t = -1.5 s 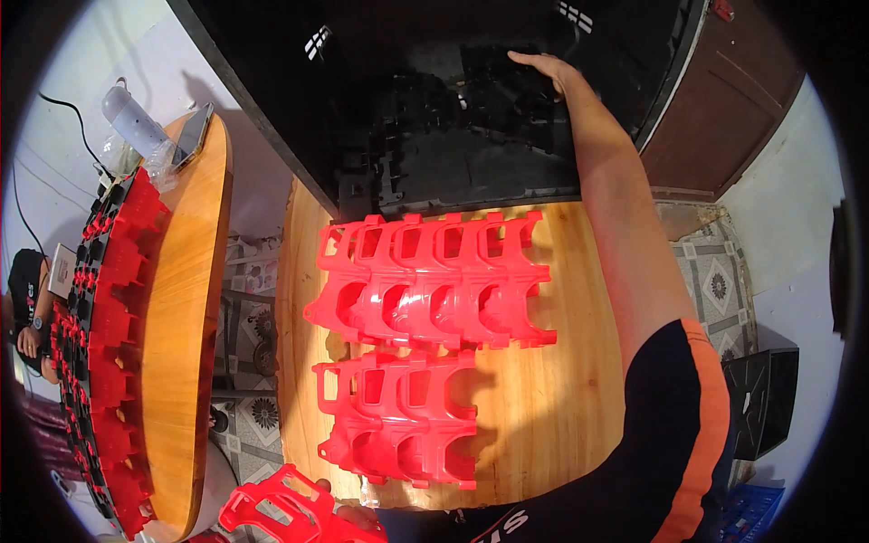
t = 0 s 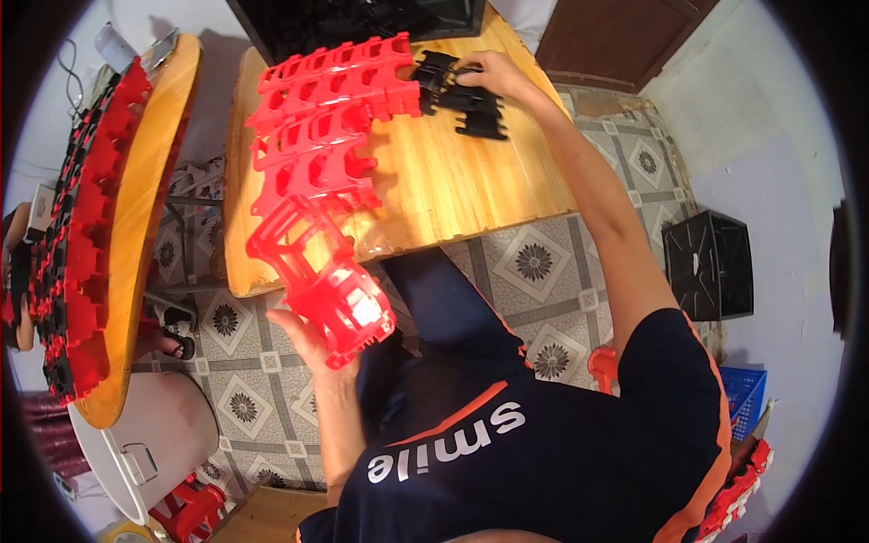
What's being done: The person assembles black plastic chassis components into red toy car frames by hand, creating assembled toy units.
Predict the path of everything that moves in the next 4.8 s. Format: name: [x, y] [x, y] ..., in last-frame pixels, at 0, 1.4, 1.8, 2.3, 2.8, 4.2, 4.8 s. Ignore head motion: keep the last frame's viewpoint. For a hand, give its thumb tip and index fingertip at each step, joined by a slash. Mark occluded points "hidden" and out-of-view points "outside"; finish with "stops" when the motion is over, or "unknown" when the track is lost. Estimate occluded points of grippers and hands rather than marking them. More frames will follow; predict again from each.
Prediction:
red toy car frame: [326, 282] [324, 255] [330, 289] [319, 283] [245, 308] [79, 426] hidden
black plastic chassis: [472, 98] [387, 183] [323, 259] [349, 264] [292, 314] hidden hidden
black plastic chassis: [482, 122] [466, 143] [466, 143] [466, 143] [466, 143] [466, 143] [487, 113]
left hand: [255, 319]/[311, 266] [311, 282]/[263, 249] [312, 292]/[264, 257] [335, 277]/[271, 234] [340, 341]/[242, 320] [60, 421]/[65, 408] [301, 197]/[235, 185]
right hand: [463, 68]/[465, 53] [427, 203]/[427, 178] [362, 286]/[370, 260] [299, 224]/[297, 199] [241, 312]/[217, 243] [313, 268]/[308, 255] [496, 134]/[509, 109]

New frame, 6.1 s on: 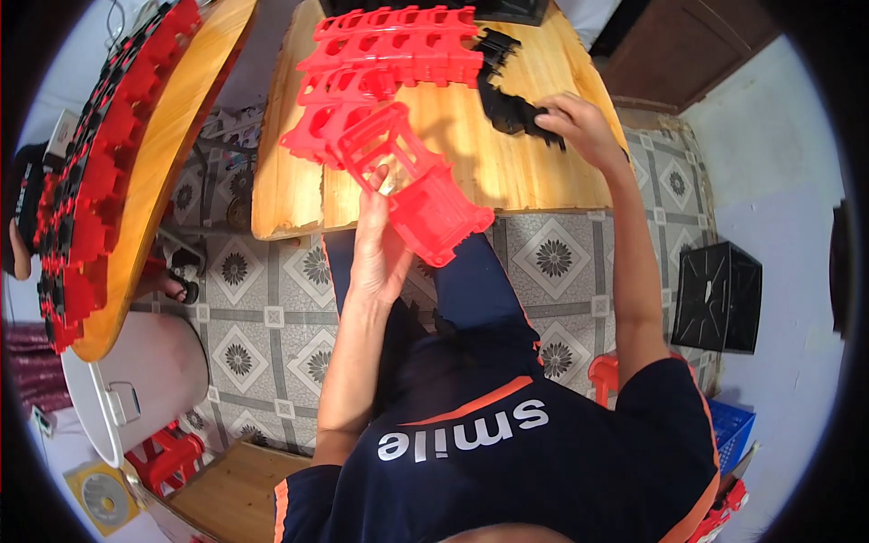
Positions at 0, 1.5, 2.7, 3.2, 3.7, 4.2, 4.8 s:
red toy car frame: [414, 187] [400, 209] [163, 539] hidden hidden hidden hidden
black plastic chassis: [516, 111] [399, 211] [156, 540] hidden hidden hidden hidden
red toy car frame: [356, 98] [356, 98] hidden hidden [350, 118] [423, 122] [393, 194]
black plastic chassis: [494, 52] [494, 52] [494, 52] [494, 52] [494, 52] [494, 52] [529, 69]
left hand: [375, 192]/[388, 164] [444, 266]/[347, 173] [143, 513]/[152, 520] [127, 476]/[136, 484] [297, 136]/[272, 111] [364, 132]/[315, 101] [355, 215]/[358, 177]
right hand: [541, 123]/[539, 110] [392, 150]/[377, 127] [371, 217]/[367, 209] [380, 249]/[376, 242] [373, 130]/[377, 122] [455, 209]/[453, 194] [521, 92]/[539, 79]

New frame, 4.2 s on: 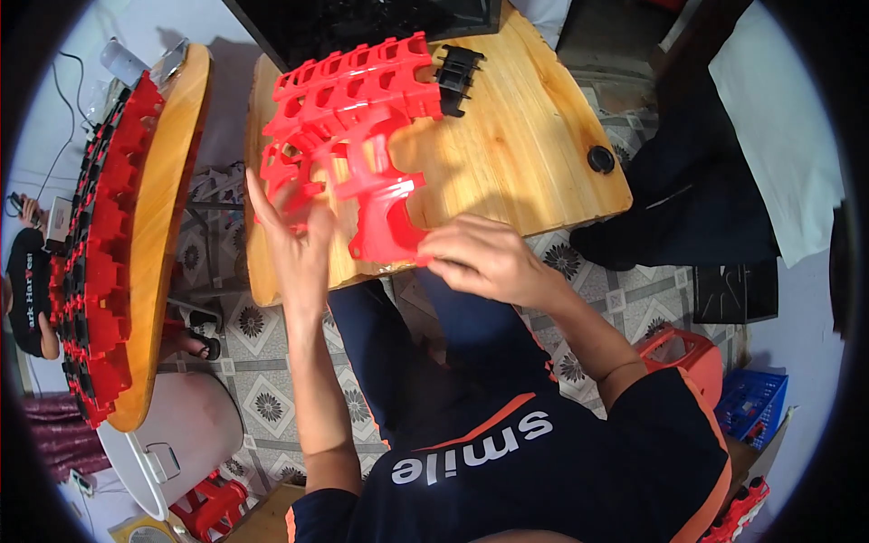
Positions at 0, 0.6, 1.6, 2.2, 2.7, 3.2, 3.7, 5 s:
red toy car frame: [376, 190] [369, 259] [376, 257] [357, 281] [270, 359] outside hidden hidden
black plastic chassis: [458, 79] [490, 86] [411, 232] [388, 264] [292, 365] outside hidden hidden
red toy car frame: [415, 79] [415, 79] [415, 79] [415, 79] hidden hidden hidden [426, 161]
left hand: [329, 202]/[279, 175] [335, 288]/[338, 240] [349, 261]/[335, 223] [365, 271]/[322, 221] [347, 401]/[238, 342] outside outside [426, 164]/[380, 145]
right hand: [430, 264]/[425, 251] [487, 112]/[503, 93] [453, 256]/[456, 228] [388, 232]/[401, 196] [251, 309]/[233, 278] [311, 331]/[301, 319] [358, 316]/[344, 302] [449, 58]/[443, 44]

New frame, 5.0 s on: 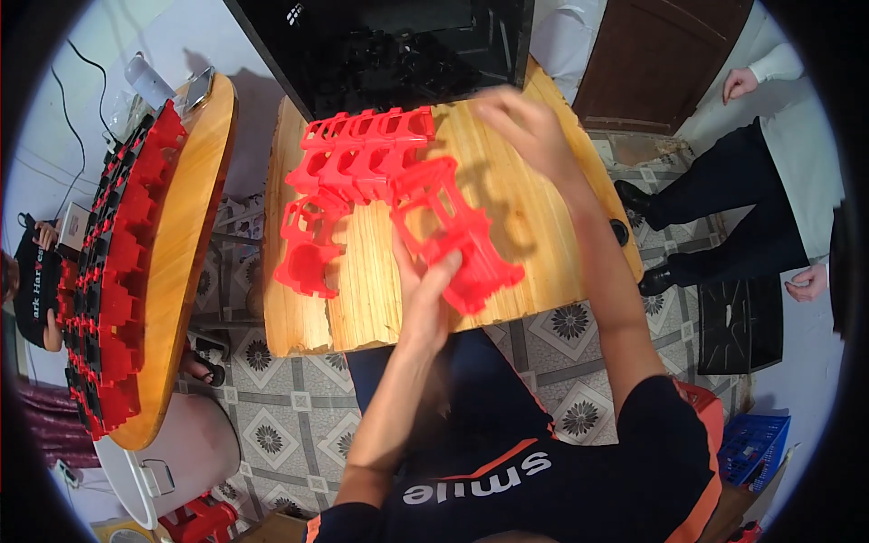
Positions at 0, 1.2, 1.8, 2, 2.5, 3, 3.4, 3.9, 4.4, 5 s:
red toy car frame: [455, 238] [383, 345] [376, 375] [353, 381] [277, 460] [100, 464] [86, 406] hidden hidden hidden
black plastic chassis: hidden [488, 238] [403, 326] [414, 349] [360, 422] [87, 465] [75, 397] hidden hidden hidden
red toy car frame: [405, 144] [405, 144] [405, 144] [405, 144] [405, 144] [405, 144] [405, 144] [405, 144] [405, 144] [479, 171]
left hand: [456, 247]/[411, 215] [347, 333]/[358, 295] [388, 342]/[345, 294] [412, 364]/[370, 297] [394, 445]/[303, 404] [86, 463]/[91, 456] [78, 405]/[83, 402] [67, 378]/[87, 367] [111, 486]/[102, 480] [412, 202]/[404, 167]
right hand: [484, 132]/[479, 116] [514, 259]/[509, 238] [427, 364]/[429, 343] [417, 341]/[413, 293] [346, 437]/[312, 337] [351, 361]/[336, 334] [409, 335]/[401, 314] [434, 337]/[423, 317] [437, 223]/[452, 193] [486, 205]/[488, 190]

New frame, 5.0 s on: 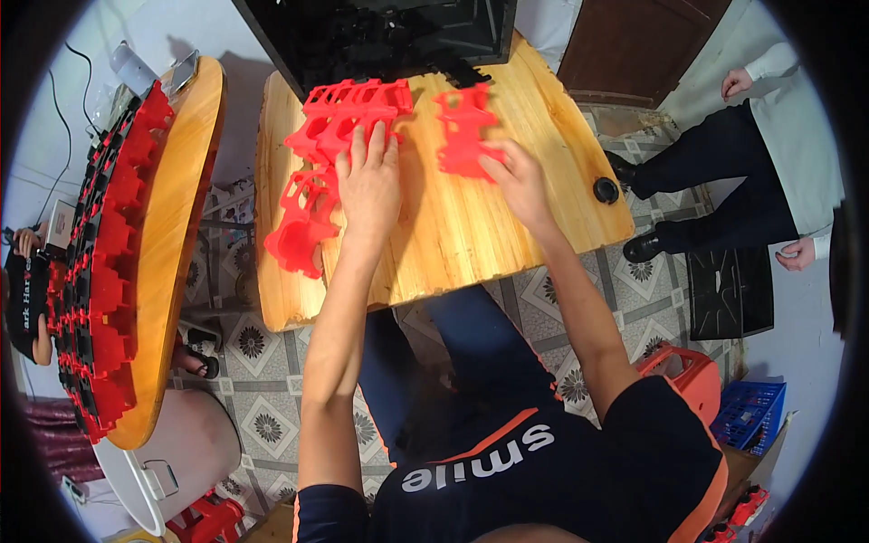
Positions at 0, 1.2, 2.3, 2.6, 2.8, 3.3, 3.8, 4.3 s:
red toy car frame: [466, 132] [410, 251] [161, 443] [100, 460] [91, 432] hidden hidden hidden
black plastic chassis: [462, 73] [437, 223] [202, 438] [91, 469] [80, 437] hidden hidden hidden
red toy car frame: [304, 224] [304, 224] [304, 224] [304, 224] [304, 224] [304, 224] [304, 224] [328, 273]
left hand: [401, 164]/[392, 130] [411, 258]/[346, 233] [206, 464]/[171, 467] [92, 480]/[84, 463] [81, 449]/[75, 429] [63, 410]/[68, 401] [138, 424]/[126, 407] [316, 296]/[298, 232]
right hand: [474, 164]/[475, 150] [467, 243]/[481, 226] [400, 263]/[350, 201] [458, 230]/[445, 221] [476, 236]/[470, 229] [487, 270]/[483, 261] [371, 213]/[366, 186] [389, 106]/[382, 96]

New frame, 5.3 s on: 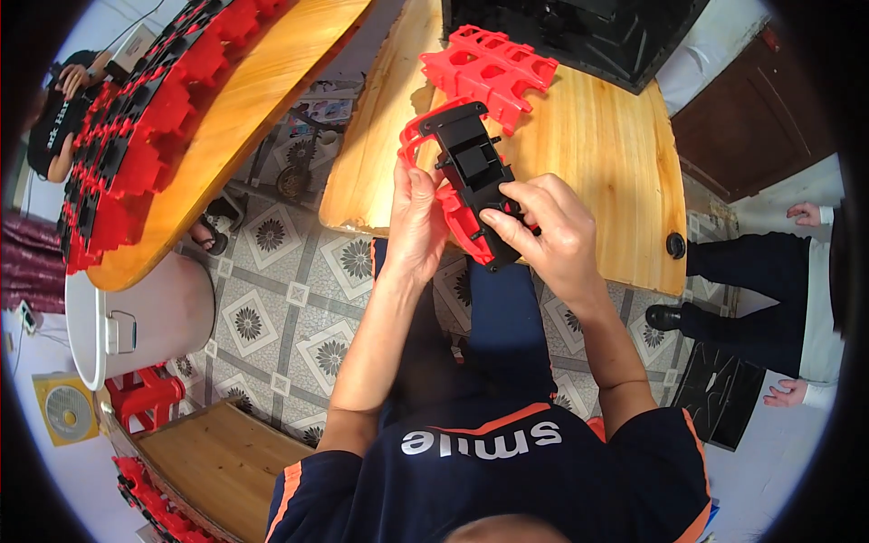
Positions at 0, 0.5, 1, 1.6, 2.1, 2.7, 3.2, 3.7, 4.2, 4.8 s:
red toy car frame: [455, 204] [407, 221] [356, 249] [285, 284] [202, 331] [115, 452] hidden hidden hidden hidden
black plastic chassis: [478, 176] [445, 210] [392, 276] [303, 270] [201, 316] [107, 449] hidden hidden hidden hidden
red toy car frame: [520, 84] [520, 84] [520, 84] [520, 84] [520, 84] [520, 84] [520, 84] [513, 97] [522, 162] [453, 212]
left hand: [412, 165]/[431, 143] [441, 206]/[381, 149] [438, 332]/[318, 245] [311, 283]/[271, 246] [235, 338]/[173, 337] [100, 430]/[113, 437] [121, 390]/[119, 398] [487, 94]/[481, 66] [518, 168]/[467, 126] [429, 216]/[408, 182]
right hand: [490, 219]/[511, 193] [463, 181]/[472, 135] [381, 225]/[363, 174] [270, 206]/[272, 218] [257, 309]/[243, 234] [434, 280]/[424, 265] [442, 272]/[439, 256] [506, 128]/[514, 119] [562, 85]/[559, 76] [608, 160]/[593, 167]

